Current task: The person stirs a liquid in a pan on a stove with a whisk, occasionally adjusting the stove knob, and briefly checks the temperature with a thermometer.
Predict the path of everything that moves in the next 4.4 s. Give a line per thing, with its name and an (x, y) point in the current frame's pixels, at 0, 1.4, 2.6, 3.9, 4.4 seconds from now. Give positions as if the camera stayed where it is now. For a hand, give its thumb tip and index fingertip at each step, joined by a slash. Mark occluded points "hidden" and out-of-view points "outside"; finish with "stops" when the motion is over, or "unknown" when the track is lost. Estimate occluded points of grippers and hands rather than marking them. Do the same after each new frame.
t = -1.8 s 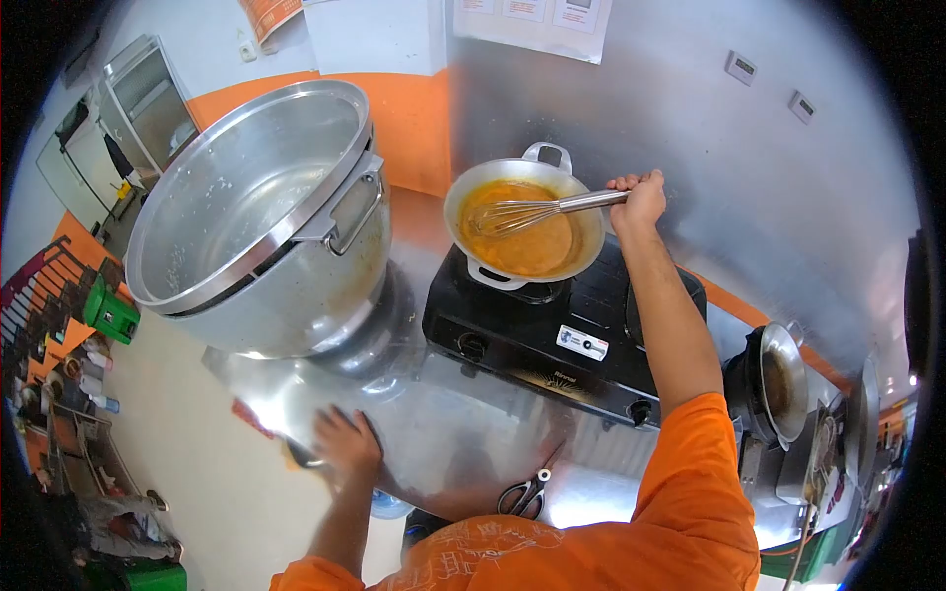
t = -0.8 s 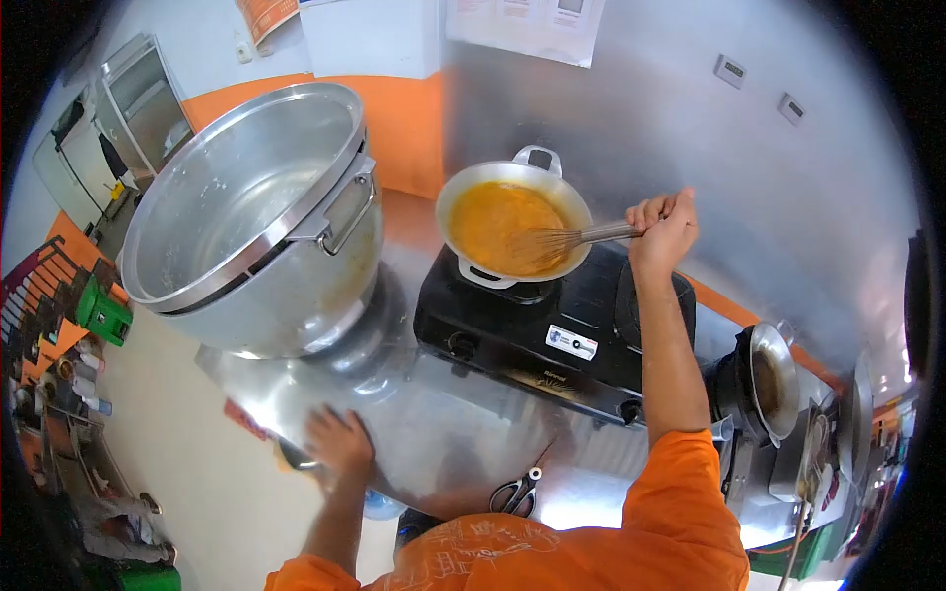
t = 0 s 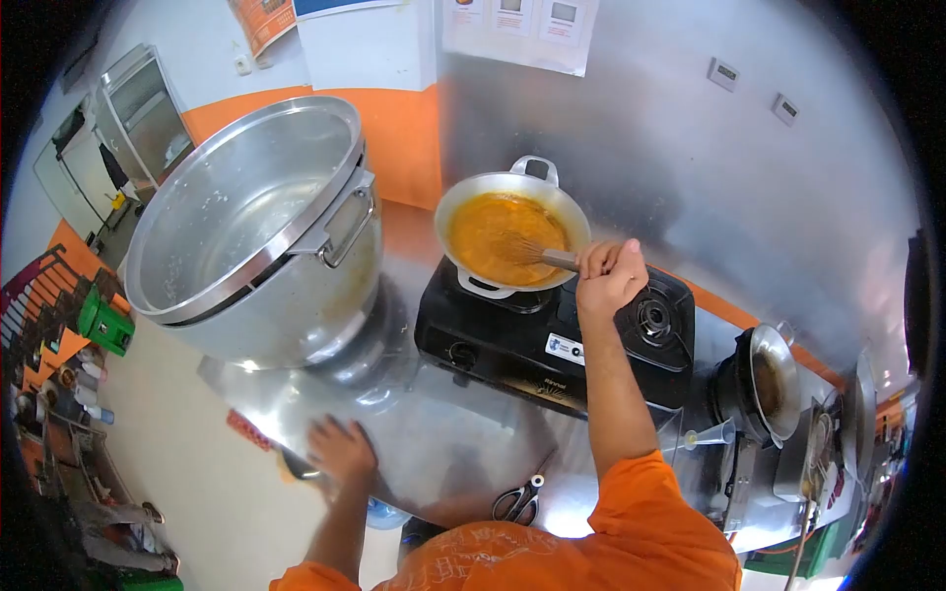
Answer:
right hand: (640, 242)/(612, 268) (615, 269)/(631, 271) (614, 261)/(632, 267) (564, 292)/(570, 270) (560, 297)/(555, 283)

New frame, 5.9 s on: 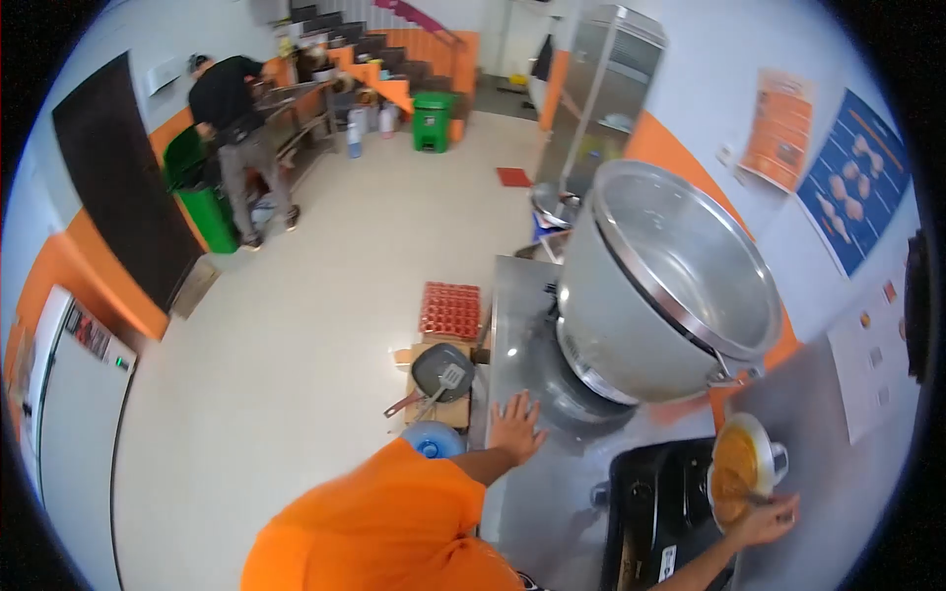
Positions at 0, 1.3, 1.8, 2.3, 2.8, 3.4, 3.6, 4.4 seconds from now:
metal whisk: (751, 498) (753, 506) (753, 510) (752, 514) stops
right hand: (795, 498)/(785, 497) (807, 514)/(793, 514) (803, 516)/(791, 517) (802, 522)/(789, 522) (802, 525)/(790, 523) (800, 522)/(788, 523) (799, 528)/(788, 528) (798, 535)/(787, 532)

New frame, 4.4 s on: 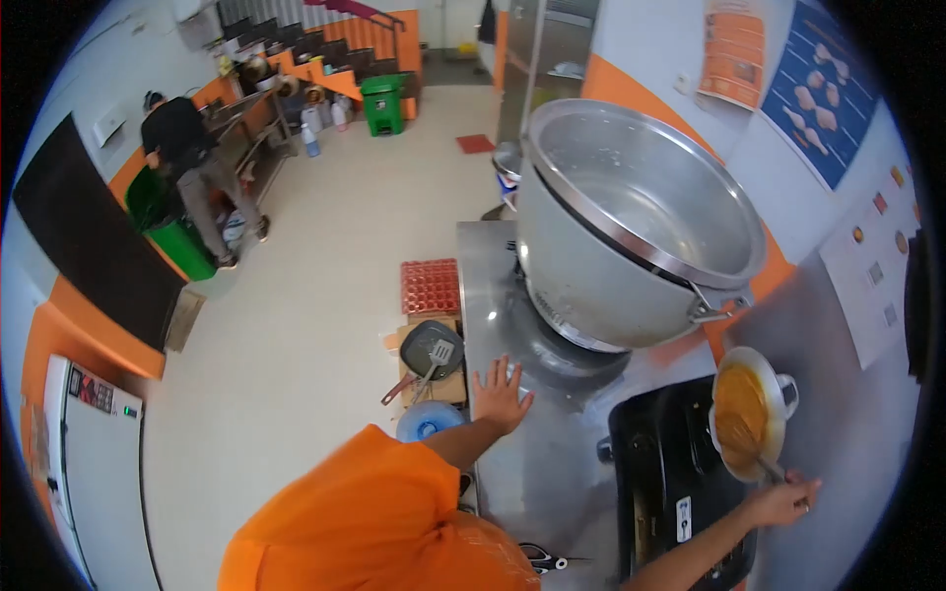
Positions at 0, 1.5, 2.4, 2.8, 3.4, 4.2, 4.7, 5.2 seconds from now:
metal whisk: (764, 462) (782, 435) (784, 441) (793, 415) (788, 416) (794, 414) (785, 410) (789, 394)
left hand: (530, 393)/(515, 365) (533, 394)/(519, 367) (536, 397)/(523, 367) (532, 395)/(518, 366) (537, 408)/(530, 414) (536, 413)/(522, 422) (539, 409)/(528, 420) (513, 389)/(507, 387)
right hand: (818, 479)/(805, 476) (826, 422)/(812, 430) (842, 428)/(828, 438) (837, 406)/(822, 411) (838, 417)/(825, 425) (841, 405)/(830, 417) (811, 404)/(823, 403) (812, 390)/(821, 390)

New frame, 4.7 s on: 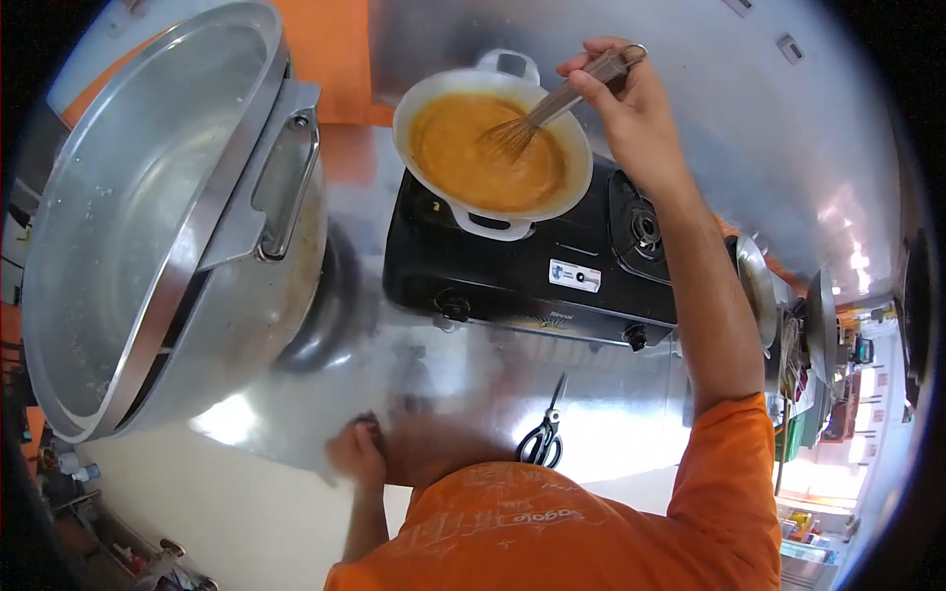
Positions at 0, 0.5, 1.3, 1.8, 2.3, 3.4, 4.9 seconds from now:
metal whisk: (547, 109) (530, 91) (542, 89) (545, 93) (589, 120) (583, 135) (545, 151)
left hand: (360, 424)/(371, 427) (330, 437)/(328, 438) (334, 437)/(330, 439) (335, 437)/(331, 436) (336, 435)/(333, 435) (332, 441)/(328, 441) (332, 445)/(332, 446)
right hand: (580, 68)/(593, 48) (563, 53)/(572, 36) (585, 46)/(598, 39) (603, 55)/(612, 50) (642, 74)/(643, 77) (669, 106)/(677, 89) (578, 178)/(591, 159)

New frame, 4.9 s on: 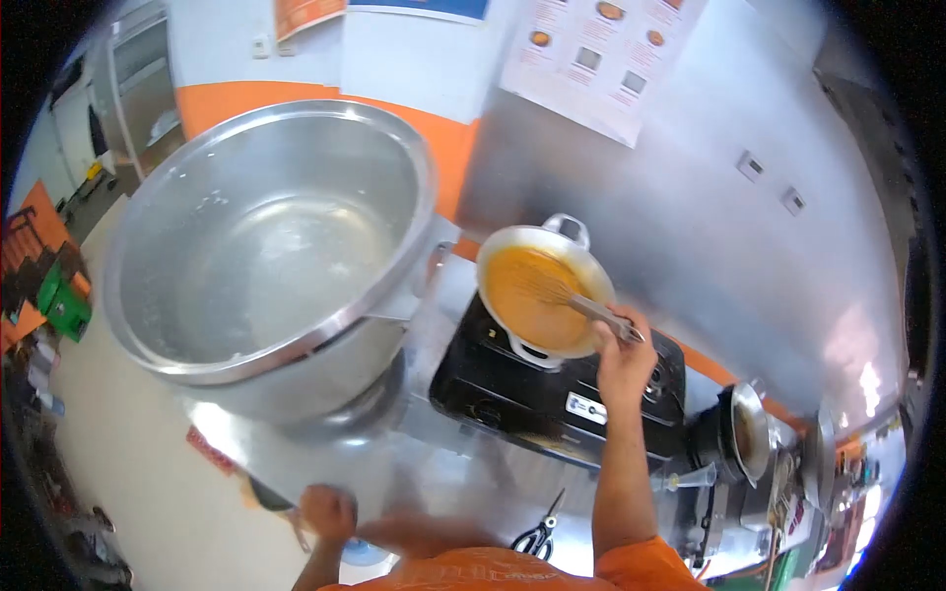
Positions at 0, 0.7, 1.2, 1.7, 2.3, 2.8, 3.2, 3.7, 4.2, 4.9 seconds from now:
metal whisk: (584, 306) (587, 317) (584, 322) (588, 327) (597, 330) (602, 324) (587, 305) (628, 322) (638, 327) (634, 328)
left hand: (348, 496)/(345, 498) (347, 497)/(344, 497) (347, 493)/(345, 493) (357, 491)/(349, 478) (358, 438)/(311, 403) (391, 524)/(364, 490) (392, 525)/(371, 491) (397, 522)/(378, 489) (543, 588)/(545, 586) (529, 568)/(533, 569)
right hand: (602, 328)/(614, 315) (612, 330)/(622, 318) (612, 333)/(621, 317) (615, 336)/(625, 321) (622, 346)/(631, 331) (624, 335)/(634, 324) (598, 313)/(612, 298) (623, 320)/(638, 313) (625, 332)/(640, 322) (623, 332)/(637, 323)

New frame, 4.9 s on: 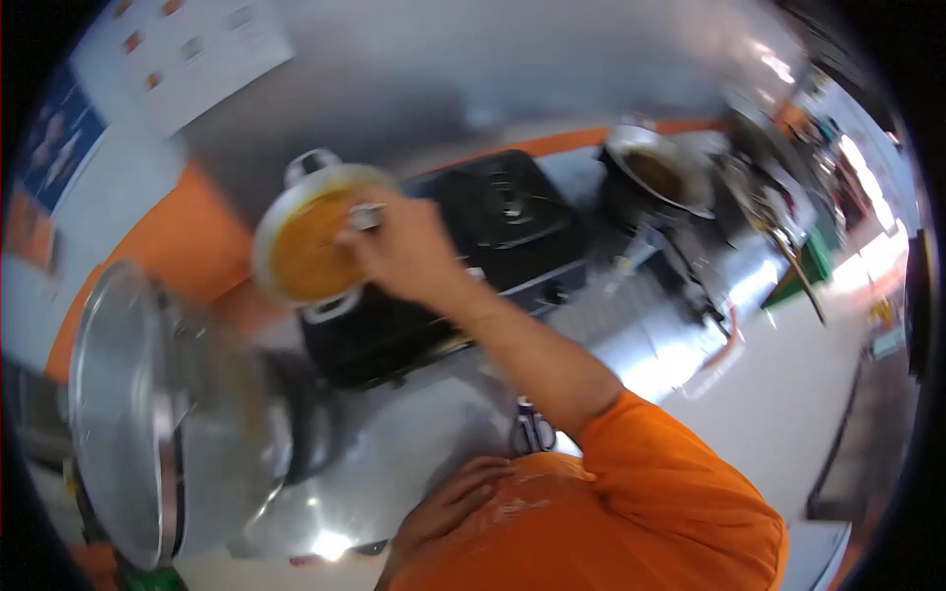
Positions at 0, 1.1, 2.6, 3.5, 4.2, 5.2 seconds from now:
metal whisk: (355, 222) (364, 224) (387, 213) (357, 238) (370, 204) (356, 223)
left hand: (493, 489)/(504, 483) (406, 509)/(392, 493) stops
right hand: (346, 237)/(354, 213) (407, 170)/(422, 171) (441, 175)/(456, 168) (402, 189)/(418, 187) stops

